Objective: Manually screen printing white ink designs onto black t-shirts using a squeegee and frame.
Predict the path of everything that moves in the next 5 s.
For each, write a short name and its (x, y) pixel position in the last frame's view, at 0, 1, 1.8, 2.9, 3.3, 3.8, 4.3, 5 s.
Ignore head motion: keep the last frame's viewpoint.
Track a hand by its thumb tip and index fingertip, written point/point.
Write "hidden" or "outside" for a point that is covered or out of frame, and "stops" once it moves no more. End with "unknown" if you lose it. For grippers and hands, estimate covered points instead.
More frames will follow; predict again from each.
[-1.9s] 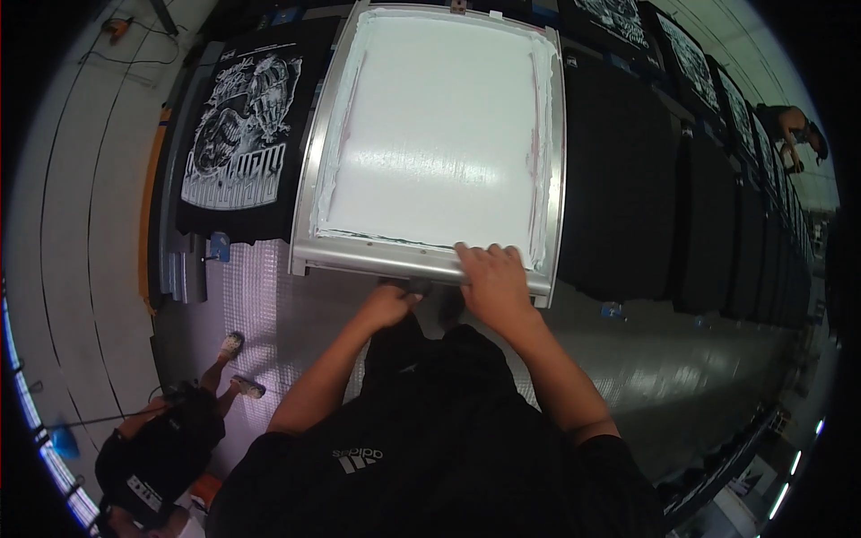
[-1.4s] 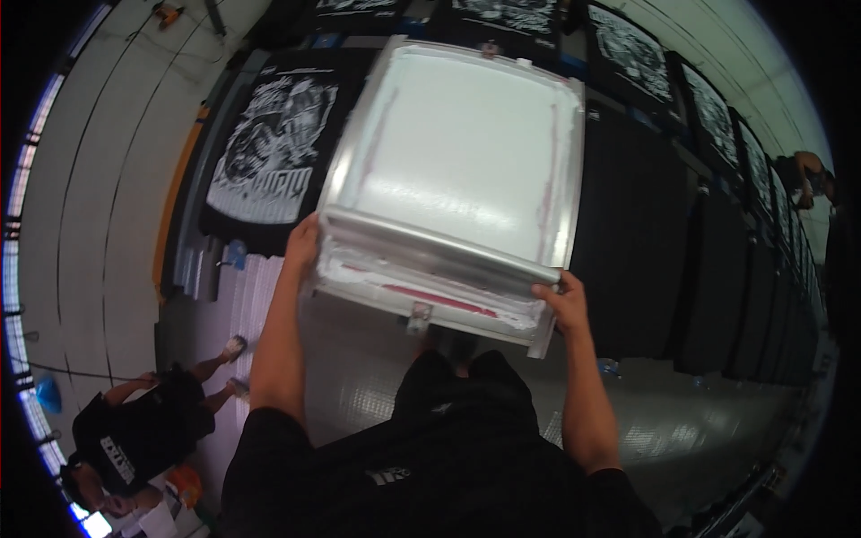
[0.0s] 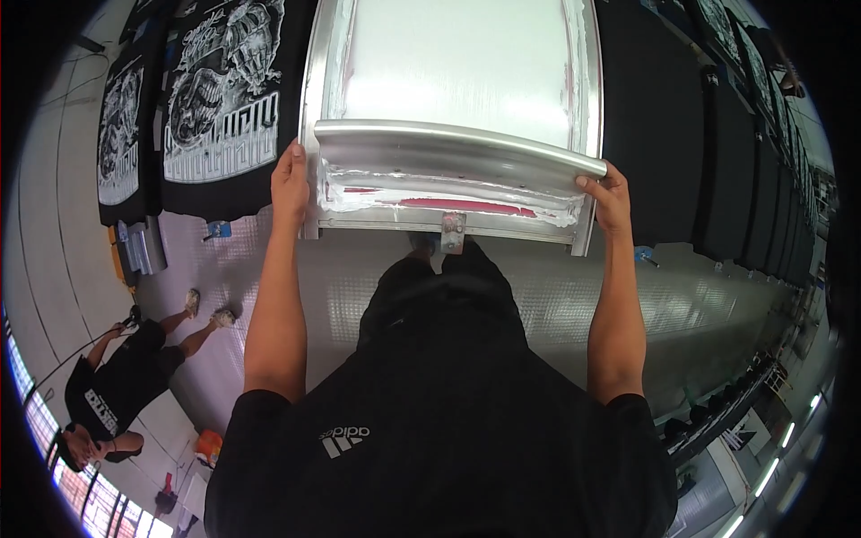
metal-handled squeegee: (457, 152) outside (479, 225) outside (470, 218) (472, 60) outside outside
left hand: (295, 146)/(303, 140) outside (367, 235)/(371, 211) outside (358, 228)/(363, 205) (362, 67)/(369, 43) outside (459, 275)/(455, 279)
right hand: (577, 182)/(579, 163) outside (583, 245)/(575, 223) (596, 8)/outside (578, 240)/(564, 215) (583, 96)/(572, 75) outside outside

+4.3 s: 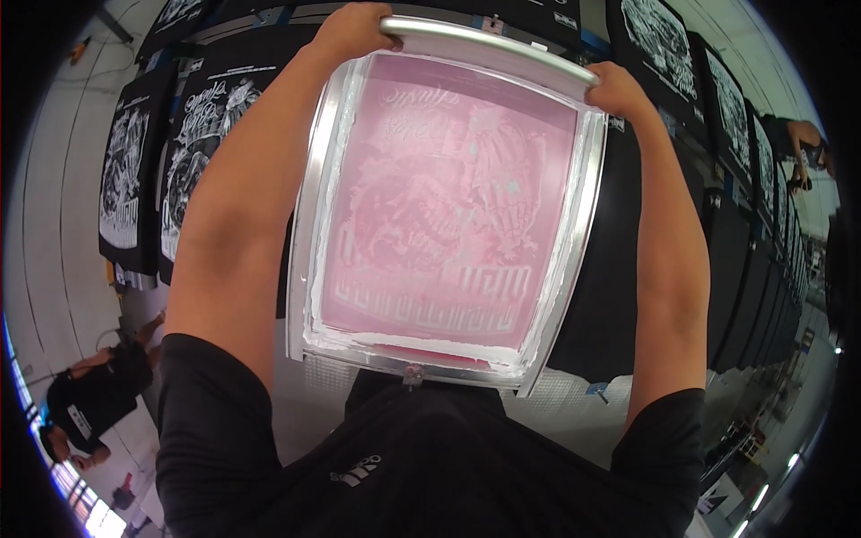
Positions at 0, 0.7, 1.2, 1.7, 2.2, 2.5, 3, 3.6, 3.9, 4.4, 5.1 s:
metal-handled squeegee: (484, 48) (452, 36) (424, 344) (469, 179) (477, 47) (458, 172) (413, 371) (451, 180) (478, 63) (408, 369) (457, 131)
left hand: (396, 40)/(387, 14) (412, 394)/(409, 395) (416, 384)/(414, 389) (408, 388)/(402, 386) (397, 47)/(401, 16) (360, 163)/(370, 143) (320, 361)/(325, 348) (347, 177)/(354, 154) (384, 66)/(382, 46) (312, 358)/(320, 342) (360, 124)/(365, 105)
right hand: (592, 93)/(583, 75) (534, 62)/(520, 42) (475, 356)/(461, 339) (528, 209)/(513, 184) (562, 84)/(555, 63) (552, 205)/(548, 193) (509, 393)/(504, 373) (554, 218)/(548, 200) (571, 106)/(563, 87) (512, 386)/(502, 364) (560, 177)/(552, 156)

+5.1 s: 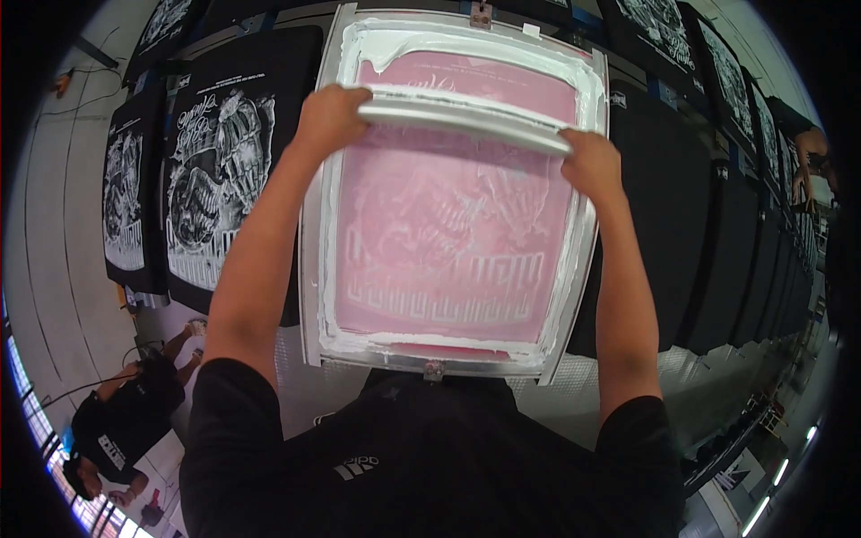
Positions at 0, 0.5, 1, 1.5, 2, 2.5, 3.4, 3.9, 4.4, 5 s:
aluminum screen printing frame: (455, 186) (455, 186) (448, 183) (460, 168) (449, 164) (444, 170) (608, 217) stops
metal-handled squeegee: (464, 120) (470, 14) (434, 21) (450, 302) (446, 348) (452, 318) (638, 321) (632, 318) (655, 342) (664, 180)
left hand: (362, 121)/(366, 101) (374, 72)/(354, 34) (434, 387)/(432, 392) (438, 373)/(435, 379) (422, 381)/(408, 380) (287, 296)/(297, 285) (545, 321)/(530, 306) (544, 313)/(529, 297) (612, 340)/(615, 332) (613, 170)/(622, 149)
right hand: (573, 159)/(563, 138) (590, 57)/(573, 39) (525, 39)/(510, 19) (505, 318)/(487, 297) (527, 364)/(525, 344) (554, 337)/(558, 319) (691, 335)/(695, 322) (684, 337)/(686, 325) (691, 346)/(689, 333) (701, 202)/(699, 189)

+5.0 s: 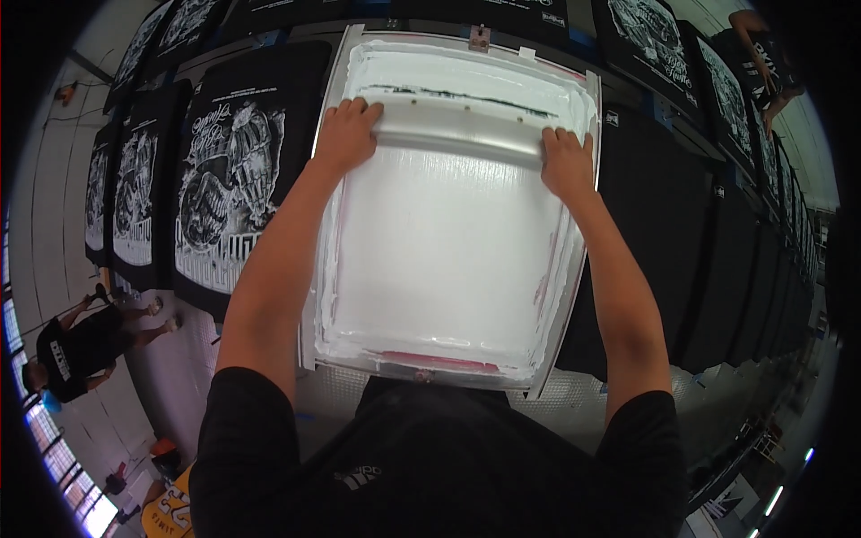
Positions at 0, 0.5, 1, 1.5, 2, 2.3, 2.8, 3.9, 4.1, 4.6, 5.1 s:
metal-handled squeegee: (460, 132) (425, 380) (439, 309) (471, 77) (430, 375) (429, 380) (469, 102) (445, 105) (442, 301) (455, 257) (480, 87)
left hand: (366, 136)/(376, 111) (337, 373)/(339, 360) (344, 307)/(348, 291) (383, 84)/(380, 62) (337, 369)/(343, 356) (341, 371)/(348, 357) (379, 99)/(380, 79) (427, 392)/(419, 395) (431, 390)/(425, 396) (426, 394)/(424, 389) (412, 107)/(408, 71)
right hand: (556, 155)/(550, 138) (524, 393)/(519, 375) (535, 330)/(532, 310) (565, 112)/(558, 96) (528, 389)/(520, 369) (521, 390)/(514, 368) (567, 138)/(560, 123) (525, 119)/(508, 97) (499, 313)/(483, 297) (519, 278)/(505, 259) (530, 104)/(522, 80)

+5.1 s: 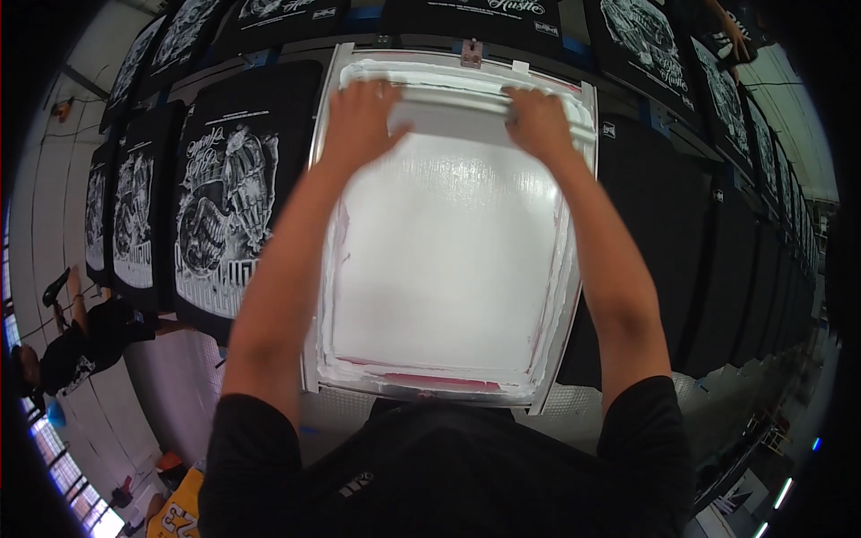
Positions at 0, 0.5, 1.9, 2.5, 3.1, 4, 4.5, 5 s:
aluminum screen printing frame: (451, 222) (451, 222) (451, 222) (451, 222) (451, 222) (464, 229) (475, 228) (472, 235)
metal-handled squeegee: (471, 105) (440, 295) (471, 146) (440, 407) (486, 93) (460, 77) (451, 409) (462, 374)
left hand: (402, 129)/(397, 93) (342, 303)/(349, 277) (369, 156)/(360, 136) (352, 397)/(360, 385) (398, 102)/(392, 82) (447, 420)/(443, 424) (451, 411)/(446, 414) (352, 391)/(349, 386)
right hand: (522, 119)/(513, 95) (540, 311)/(532, 296) (588, 191)/(574, 164) (530, 415)/(523, 393) (588, 134)/(575, 116) (542, 105)/(525, 82) (502, 421)/(491, 408) (567, 398)/(572, 379)

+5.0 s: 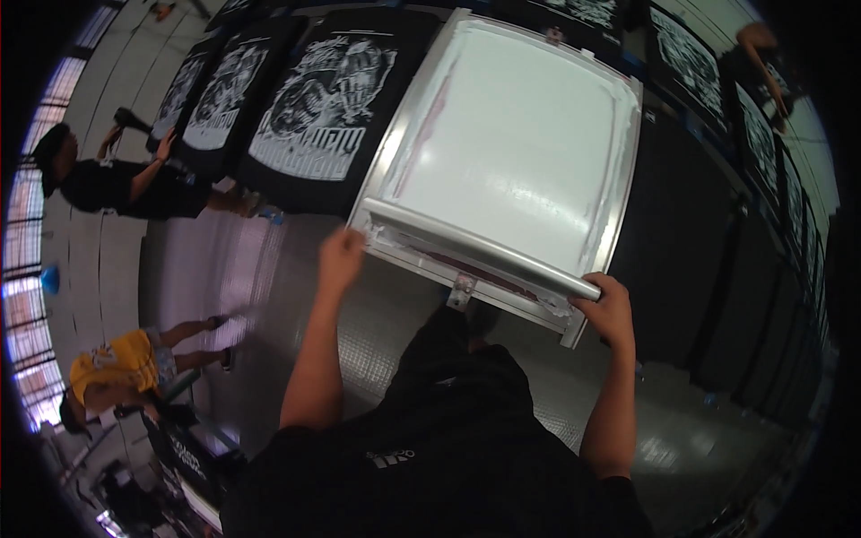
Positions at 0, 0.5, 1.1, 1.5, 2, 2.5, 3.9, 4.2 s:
aluminum screen printing frame: (509, 161) (526, 175) (575, 198) (569, 209) (581, 203) stops
metal-handled squeegee: (478, 252) (513, 262) (570, 270) (565, 264) (559, 289) (613, 188) (590, 250) (619, 152)
left hand: (373, 237)/(370, 242) (385, 213)/(385, 207) (472, 219)/(467, 214) (467, 211)/(464, 208) (500, 246)/(498, 225) (558, 161)/(561, 148) (524, 228)/(538, 214) (565, 128)/(570, 114)
right hand: (573, 302)/(580, 283) (600, 303)/(607, 290) (638, 307)/(643, 296) (631, 305)/(636, 294) (626, 325)/(632, 313) (665, 231)/(662, 220) (638, 292)/(639, 273) (666, 193)/(665, 182)

